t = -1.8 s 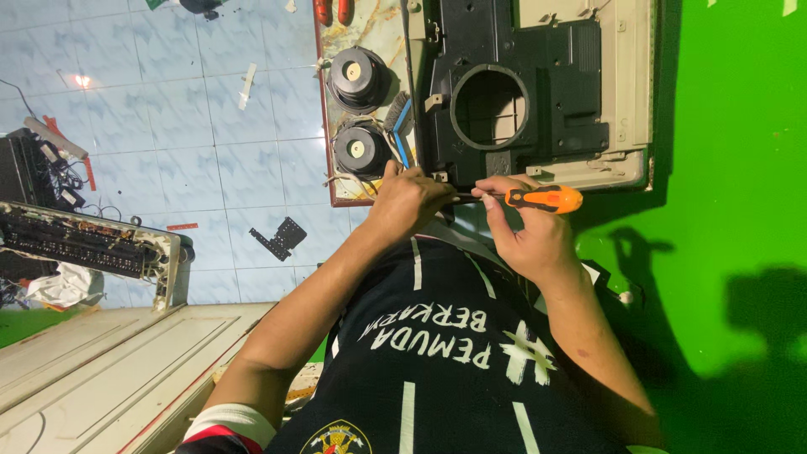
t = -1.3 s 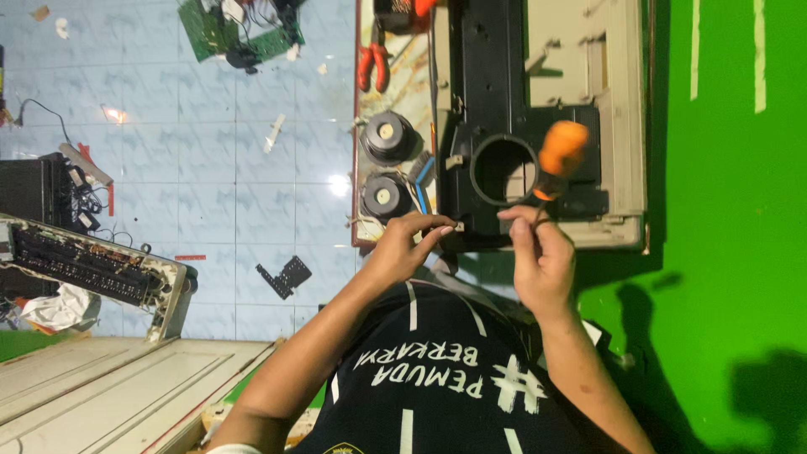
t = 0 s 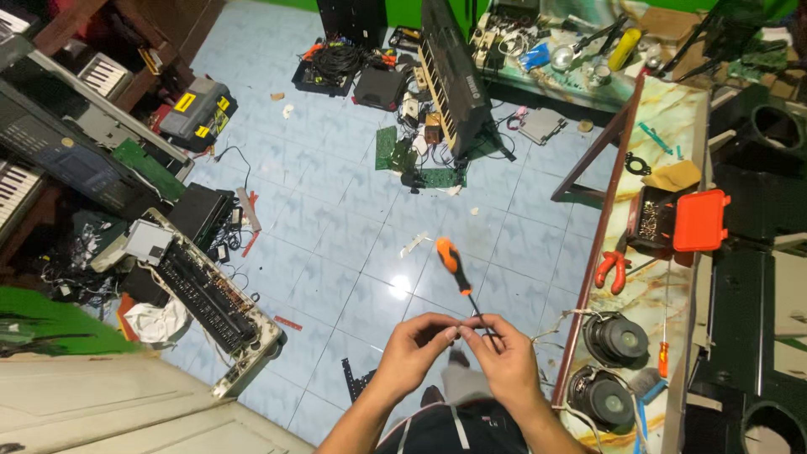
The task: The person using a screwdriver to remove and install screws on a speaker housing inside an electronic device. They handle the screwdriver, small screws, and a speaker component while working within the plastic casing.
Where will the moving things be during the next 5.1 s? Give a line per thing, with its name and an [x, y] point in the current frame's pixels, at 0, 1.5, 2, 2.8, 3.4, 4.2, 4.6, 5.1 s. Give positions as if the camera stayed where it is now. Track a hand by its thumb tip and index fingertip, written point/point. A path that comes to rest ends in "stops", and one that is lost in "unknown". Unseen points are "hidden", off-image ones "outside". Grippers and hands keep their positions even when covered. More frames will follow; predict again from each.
orange and black screwdriver: [460, 277] [669, 141] [718, 207] [647, 241] [558, 288] outside outside outside
left hand: [452, 329]/[458, 327] [634, 162]/[628, 166] [684, 193]/[685, 195] [659, 182]/[667, 183] [601, 216]/[613, 224] [518, 401]/[526, 416] outside outside
right hand: [466, 333]/[465, 327] [635, 169]/[639, 171] [681, 228]/[672, 228] [655, 199]/[662, 208] [578, 250]/[572, 247] outside/[442, 450] outside outside

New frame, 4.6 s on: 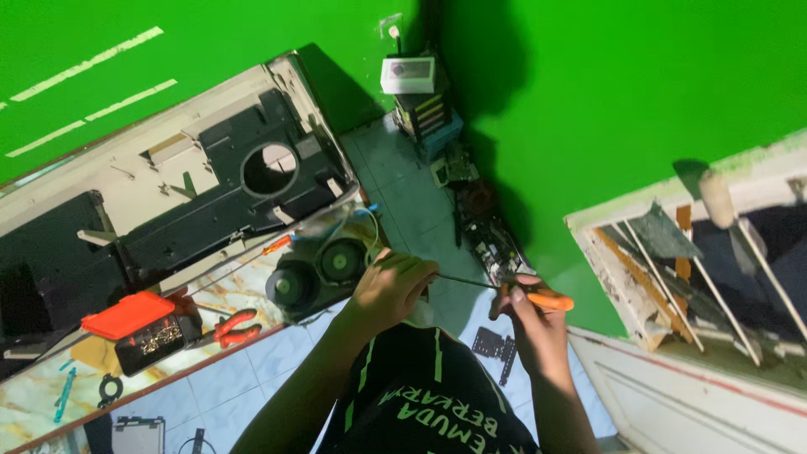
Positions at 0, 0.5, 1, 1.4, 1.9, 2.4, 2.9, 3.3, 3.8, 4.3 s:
orange and black screwdriver: [527, 295] [537, 208] [495, 133] [437, 86] [350, 40] [286, 27] [304, 71] [308, 78] [311, 89] [289, 68]
left hand: [434, 283]/[434, 270] [442, 223]/[454, 209] [418, 187]/[420, 165] [364, 143]/[358, 133] [316, 144]/[298, 130] [317, 139]/[289, 138] [329, 142]/[309, 140] [327, 143]/[307, 141] [305, 74]/[275, 74] [302, 76]/[287, 77]
right hand: [515, 291]/[510, 287] [494, 209]/[486, 207] [455, 157]/[447, 157] [394, 120]/[388, 122] [323, 116]/[316, 123] [292, 93]/[290, 99] [314, 110]/[311, 113] [315, 113]/[314, 116] [337, 129]/[327, 137] [288, 66]/[269, 67]

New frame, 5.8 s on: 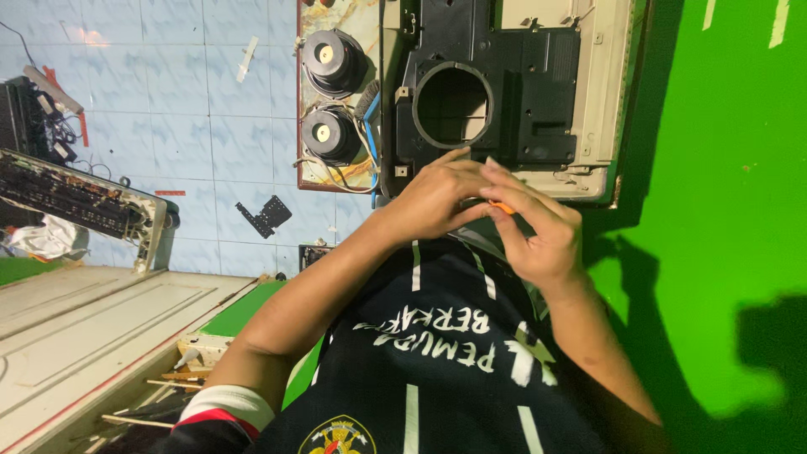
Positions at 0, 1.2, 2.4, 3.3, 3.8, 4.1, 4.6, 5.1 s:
orange and black screwdriver: [501, 207] [494, 209] [505, 199] [512, 210] [513, 217] [488, 191] [507, 187] [573, 174]
left hand: [494, 212]/[504, 192] [480, 220]/[493, 197] [492, 215]/[504, 188] [493, 219]/[510, 193] [486, 222]/[505, 202] [483, 200]/[484, 184] [490, 213]/[502, 168] [470, 213]/[475, 183]
right hand: [491, 198]/[489, 177] [477, 211]/[479, 180] [494, 210]/[502, 168] [491, 219]/[513, 145] [496, 215]/[514, 127] [513, 179]/[517, 150] [492, 206]/[487, 195] [505, 194]/[505, 185]

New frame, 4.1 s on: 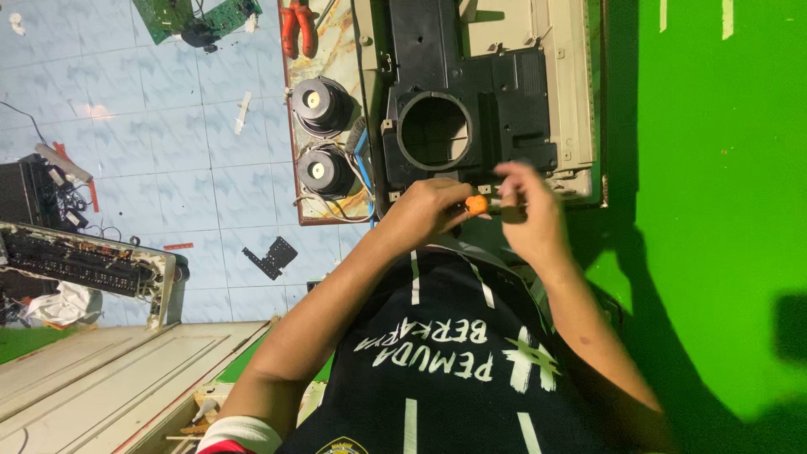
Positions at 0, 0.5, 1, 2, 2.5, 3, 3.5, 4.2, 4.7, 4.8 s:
orange and black screwdriver: [475, 206] [494, 200] [551, 180] [359, 143] [164, 200] [37, 260] outside outside outside outside
left hand: [472, 215]/[471, 200] [480, 225]/[484, 183] [462, 228]/[463, 199] [385, 192]/[393, 190] [199, 221]/[215, 222] [48, 263]/[93, 272] outside outside outside outside
right hand: [498, 192]/[498, 165] [484, 220]/[478, 210] [491, 206]/[490, 198] [428, 218]/[420, 204] [218, 229]/[201, 206] [100, 259]/[96, 254] [8, 158]/[7, 155] outside outside outside

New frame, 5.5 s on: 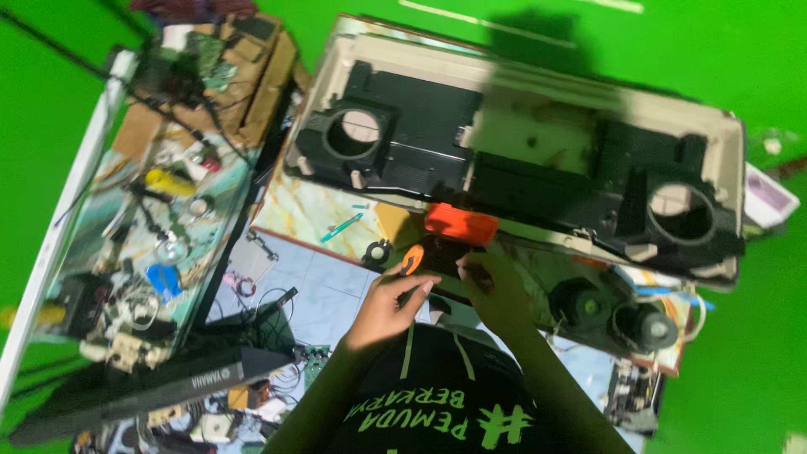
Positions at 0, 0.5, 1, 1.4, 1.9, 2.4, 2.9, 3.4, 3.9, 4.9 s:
orange and black screwdriver: [410, 265] [416, 219] [474, 259] [525, 389] outside outside outside outside outside outside
left hand: [430, 288]/[437, 279] [423, 251]/[436, 242] [436, 290]/[448, 297] [472, 294]/[490, 282] outside outside outside outside outside outside
right hand: [461, 275]/[462, 265] [447, 264]/[450, 251] [430, 289]/[425, 282] [504, 307]/[512, 296] outside outside outside outside outside outside

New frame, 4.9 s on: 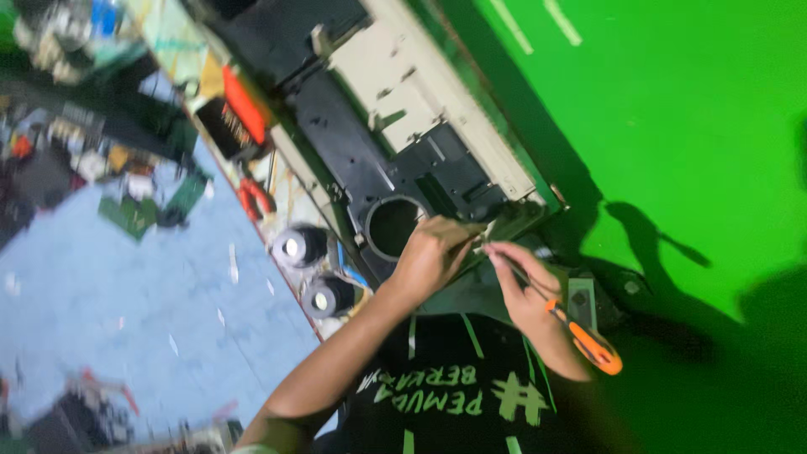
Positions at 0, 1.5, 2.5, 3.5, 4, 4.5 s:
orange and black screwdriver: [570, 327] [503, 226] [508, 226] [490, 229] [476, 237] [451, 239]
left hand: [473, 242]/[479, 227] [448, 273]/[438, 226] [450, 273]/[439, 225] [450, 271]/[439, 225] [475, 259]/[467, 219] [456, 248]/[448, 230]
right hand: [495, 257]/[495, 243] [465, 242]/[460, 239] [467, 242]/[461, 238] [459, 244]/[457, 242] [460, 255]/[450, 249] [478, 225]/[461, 209]

